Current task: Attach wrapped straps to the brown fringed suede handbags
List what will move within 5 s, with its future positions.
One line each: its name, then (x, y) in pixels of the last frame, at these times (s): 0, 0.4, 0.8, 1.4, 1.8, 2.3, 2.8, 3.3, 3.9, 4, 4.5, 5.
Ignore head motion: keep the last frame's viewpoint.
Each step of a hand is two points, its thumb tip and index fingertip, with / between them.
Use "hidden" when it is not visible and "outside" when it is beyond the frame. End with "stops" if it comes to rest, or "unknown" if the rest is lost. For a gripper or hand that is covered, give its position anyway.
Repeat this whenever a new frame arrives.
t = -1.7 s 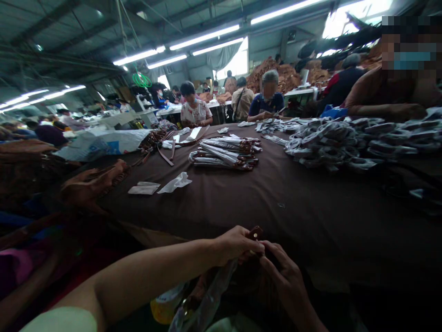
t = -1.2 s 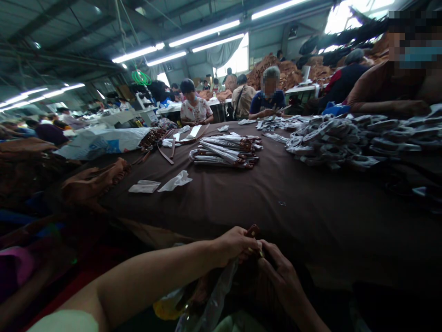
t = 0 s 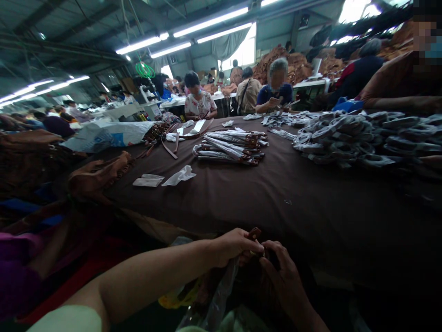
brown fringed suede handbag: (244, 288) (245, 286) (246, 288) (245, 287) (245, 287) (246, 286) (246, 288) (246, 287) (250, 291) (252, 288) (266, 304) (267, 309)
white-wrapped strap: (221, 295) (221, 294) (222, 296) (221, 293) (221, 293) (219, 289) (221, 293) (219, 287) (219, 288) (224, 287) (252, 289) (246, 292)
left hand: (267, 250)/(257, 251) (267, 249)/(257, 251) (262, 244)/(257, 251) (266, 250)/(261, 252) (263, 249)/(260, 252) (260, 246)/(252, 249) (266, 248)/(260, 256) (265, 240)/(257, 253) (273, 229)/(262, 241) (273, 223)/(268, 237) (288, 236)/(282, 227) (273, 225)/(265, 220)
right hand: (263, 257)/(262, 247) (263, 257)/(262, 243) (262, 258)/(259, 244) (261, 255)/(260, 244) (260, 255)/(260, 245) (258, 261)/(259, 243) (256, 258)/(261, 242) (261, 264)/(263, 253) (264, 258)/(264, 250) (265, 257)/(265, 249) (276, 270)/(272, 254) (267, 297)/(256, 276)

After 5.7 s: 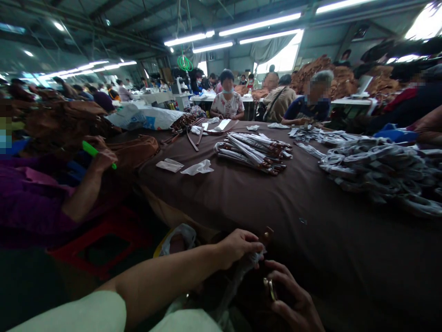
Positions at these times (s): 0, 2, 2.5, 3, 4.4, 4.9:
brown fringed suede handbag: (254, 297) (262, 289) (279, 291) (271, 288) (250, 271) (247, 274)
white-wrapped strap: (233, 286) (280, 246) (274, 250) (269, 242) (227, 217) (222, 220)
left hand: (269, 249)/(266, 253) (227, 224)/(228, 229) (296, 247)/(284, 241) (325, 264)/(323, 265) (287, 247)/(282, 243) (279, 246)/(272, 242)

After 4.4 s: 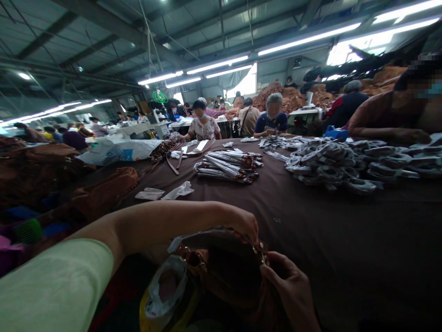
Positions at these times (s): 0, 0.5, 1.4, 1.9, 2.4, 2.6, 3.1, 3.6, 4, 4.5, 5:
brown fringed suede handbag: (231, 281) (229, 285) (222, 291) (215, 294) (213, 296) (220, 303) (219, 296) (220, 300) (224, 307) stops
white-wrapped strap: (204, 232) (201, 237) (198, 245) (189, 248) (188, 250) (183, 261) (182, 270) (179, 286) (176, 300) (176, 302) (182, 291)
left hand: (259, 247)/(254, 244) (253, 248)/(248, 246) (252, 265)/(246, 260) (240, 279)/(235, 273) (234, 288)/(228, 277) (242, 284)/(236, 279) (243, 282)/(236, 279) (246, 296)/(239, 290) (249, 288)/(243, 290) (248, 285)/(240, 287) (253, 284)/(245, 282)
right hand: (262, 264)/(265, 254) (256, 269)/(259, 261) (248, 279)/(251, 269) (240, 294)/(241, 283) (242, 293)/(243, 283) (245, 288)/(245, 271) (243, 288)/(244, 272) (245, 292)/(245, 277) (247, 283)/(247, 270) (248, 287)/(245, 271) (251, 293)/(256, 266)

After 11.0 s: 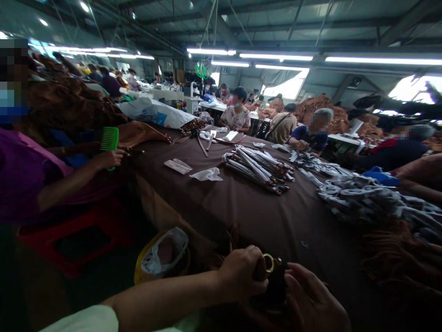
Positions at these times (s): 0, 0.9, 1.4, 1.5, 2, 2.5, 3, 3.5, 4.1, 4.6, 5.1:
brown fringed suede handbag: (259, 290) (261, 298) (260, 297) (259, 296) (254, 298) (250, 300) (250, 299) (248, 304) (249, 304) (247, 307) (248, 309)
left hand: (265, 283)/(260, 268) (275, 279)/(270, 277) (267, 271)/(264, 269) (266, 271)/(264, 269) (268, 281)/(262, 269) (263, 280)/(256, 269) (264, 277)/(260, 267) (267, 285)/(262, 273) (269, 281)/(259, 271) (265, 281)/(257, 273) (264, 300)/(260, 275)
right hand: (288, 281)/(290, 270) (275, 274)/(277, 270) (278, 263)/(278, 266) (278, 268)/(280, 263) (264, 262)/(261, 266) (262, 262)/(259, 267) (261, 255)/(264, 271) (266, 259)/(267, 270) (263, 266)/(259, 258) (260, 263)/(257, 261) (260, 265)/(266, 280)

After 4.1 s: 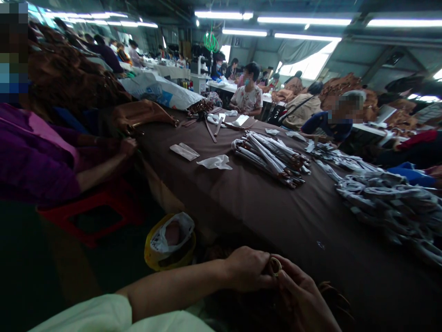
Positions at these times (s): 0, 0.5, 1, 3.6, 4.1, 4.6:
brown fringed suede handbag: (259, 304) (256, 306) (258, 309) hidden hidden (216, 248)
left hand: (281, 284)/(270, 269) (278, 283)/(267, 271) (275, 301)/(270, 273) unknown
right hand: (278, 269)/(271, 257) (273, 264)/(267, 259) (274, 267)/(279, 282) (248, 182)/(247, 180) (246, 184)/(244, 181) (253, 185)/(253, 188)

